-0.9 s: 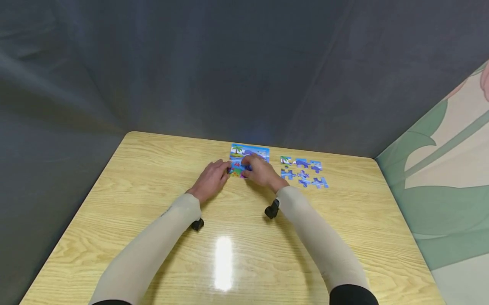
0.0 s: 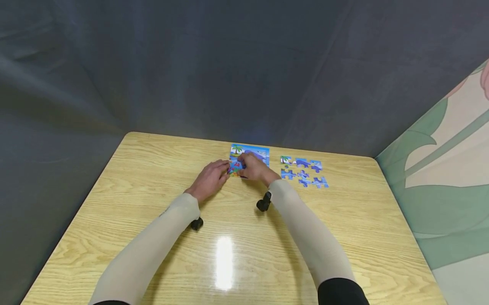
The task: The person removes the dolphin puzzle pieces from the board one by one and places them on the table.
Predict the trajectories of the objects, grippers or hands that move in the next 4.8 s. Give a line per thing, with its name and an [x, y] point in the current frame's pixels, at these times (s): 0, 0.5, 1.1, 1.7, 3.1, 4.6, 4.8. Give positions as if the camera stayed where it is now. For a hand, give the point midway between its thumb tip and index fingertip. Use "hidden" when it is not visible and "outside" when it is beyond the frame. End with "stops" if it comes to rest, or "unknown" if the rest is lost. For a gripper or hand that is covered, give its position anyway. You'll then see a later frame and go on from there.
puzzle corner piece with green coral and red fish: [236, 167] [236, 166] [237, 166] [238, 166] [250, 171] [287, 191] [288, 192]
right hand: [242, 166] [242, 167] [243, 167] [242, 164] [257, 163] [294, 184] [296, 185]

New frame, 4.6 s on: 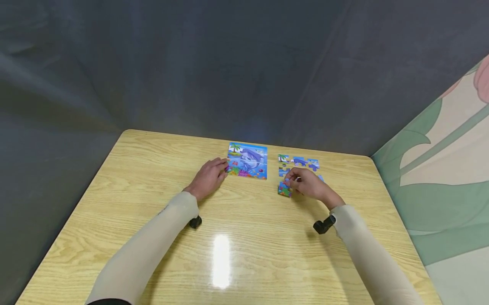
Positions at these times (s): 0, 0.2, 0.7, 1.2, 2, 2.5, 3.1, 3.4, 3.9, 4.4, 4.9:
right hand: [292, 183] [294, 183] [292, 182] [291, 181] [290, 180] [290, 180] [271, 178] [260, 178] [248, 173] [246, 168] [246, 167]

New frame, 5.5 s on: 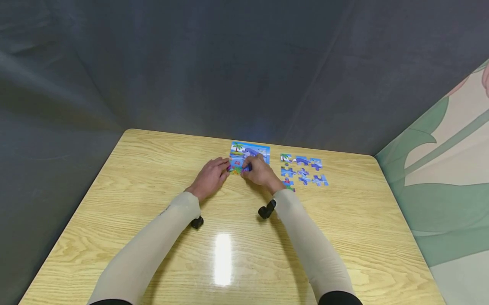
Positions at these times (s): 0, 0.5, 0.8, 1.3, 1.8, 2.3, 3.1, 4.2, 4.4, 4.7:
right hand: [248, 170] [248, 169] [248, 171] [248, 169] [249, 170] [248, 170] [250, 166] [254, 164] [255, 164] [262, 165]

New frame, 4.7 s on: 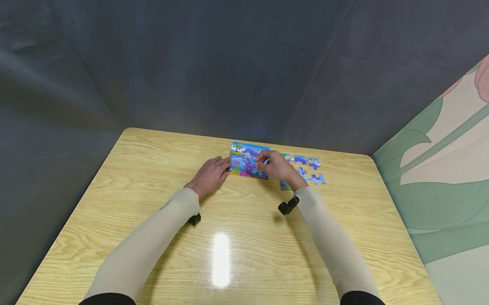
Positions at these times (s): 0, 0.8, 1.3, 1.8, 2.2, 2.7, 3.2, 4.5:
puzzle edge piece with pink coral: [253, 168] [270, 174] [288, 178] [300, 181] [305, 184] [308, 187] [308, 191] [306, 191]
right hand: [261, 164] [280, 173] [297, 177] [308, 180] [313, 183] [316, 185] [316, 188] [311, 186]

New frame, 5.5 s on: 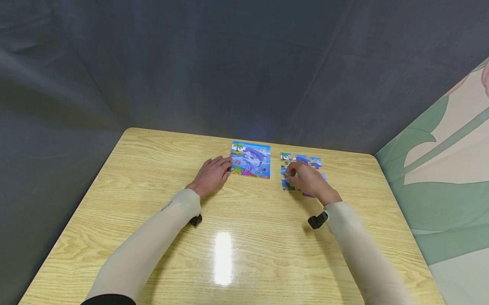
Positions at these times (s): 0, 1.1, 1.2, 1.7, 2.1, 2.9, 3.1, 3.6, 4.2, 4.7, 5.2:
right hand: [292, 177] [260, 169] [259, 169] [261, 167] [262, 170] [262, 168] [261, 168] [263, 164] [262, 165] [259, 168] [267, 175]

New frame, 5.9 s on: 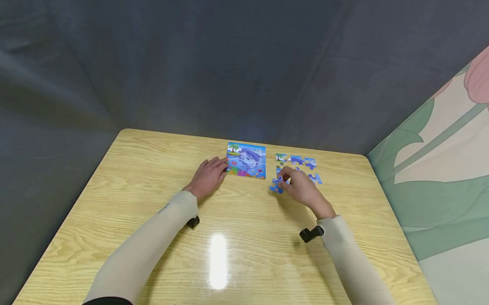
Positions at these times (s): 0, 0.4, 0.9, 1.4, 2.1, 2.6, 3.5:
blue puzzle corner piece with small red fish: [277, 186] [291, 188] [307, 189] [319, 192] stops
right hand: [283, 182] [295, 184] [313, 184] [325, 187] stops

